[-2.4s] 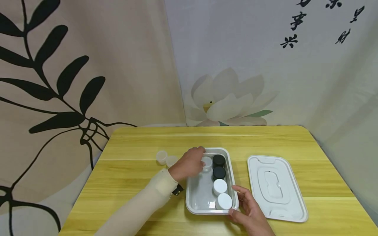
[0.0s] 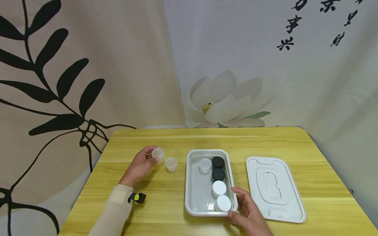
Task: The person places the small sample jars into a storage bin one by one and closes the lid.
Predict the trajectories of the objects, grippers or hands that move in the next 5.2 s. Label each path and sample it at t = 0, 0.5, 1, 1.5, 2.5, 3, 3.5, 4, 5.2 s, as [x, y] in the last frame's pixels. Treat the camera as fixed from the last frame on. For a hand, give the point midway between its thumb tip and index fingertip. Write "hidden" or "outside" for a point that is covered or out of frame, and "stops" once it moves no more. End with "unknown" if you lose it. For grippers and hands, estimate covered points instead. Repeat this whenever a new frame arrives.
small translucent jar: [158, 155] [169, 154] [191, 162] [203, 173] [208, 176] [210, 179] [210, 181] [210, 181] [206, 181]
left hand: [155, 152] [166, 151] [188, 160] [201, 171] [203, 175] [201, 180] [200, 182] [204, 175] [168, 152]

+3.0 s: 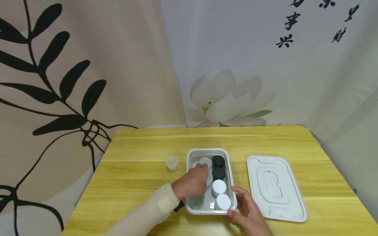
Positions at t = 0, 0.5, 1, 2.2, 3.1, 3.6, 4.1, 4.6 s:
small translucent jar: [172, 163] [172, 163] [172, 163] [172, 163] [172, 163] [172, 164] [173, 158] [187, 163]
left hand: [200, 179] [200, 181] [204, 174] [168, 151] [170, 160] [170, 161] [171, 156] [185, 162]

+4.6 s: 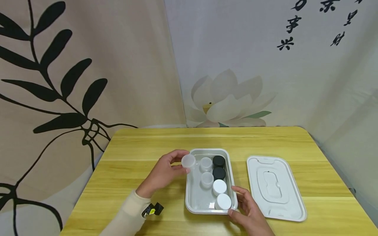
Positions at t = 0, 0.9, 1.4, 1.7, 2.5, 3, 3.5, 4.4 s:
small translucent jar: [188, 163] [206, 185] [208, 189] [209, 191] [210, 194] stops
left hand: [186, 161] [205, 185] [205, 190] [205, 193] [207, 197] [206, 198] [210, 191] [251, 199]
right hand: [225, 198] [225, 198] [225, 198] [225, 198] [225, 197] [225, 198] [225, 198] [271, 193]

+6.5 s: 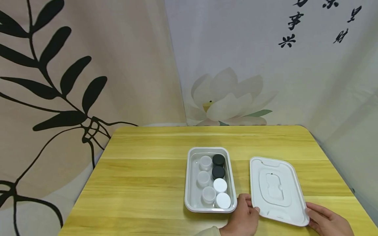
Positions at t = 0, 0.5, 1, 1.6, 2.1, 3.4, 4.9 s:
white plastic bin lid: [278, 190] [282, 190] [283, 180] [258, 162] [228, 142] [211, 156] [207, 178]
left hand: [253, 202] [254, 201] [251, 191] [224, 176] [197, 160] [178, 153] [181, 173]

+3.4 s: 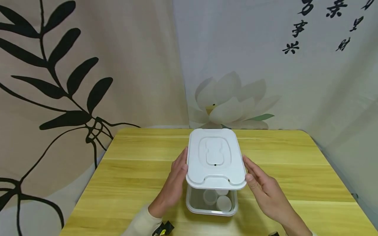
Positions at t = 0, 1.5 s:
white plastic bin lid: [215, 158] [211, 181]
left hand: [182, 155] [184, 175]
right hand: [241, 164] [228, 194]

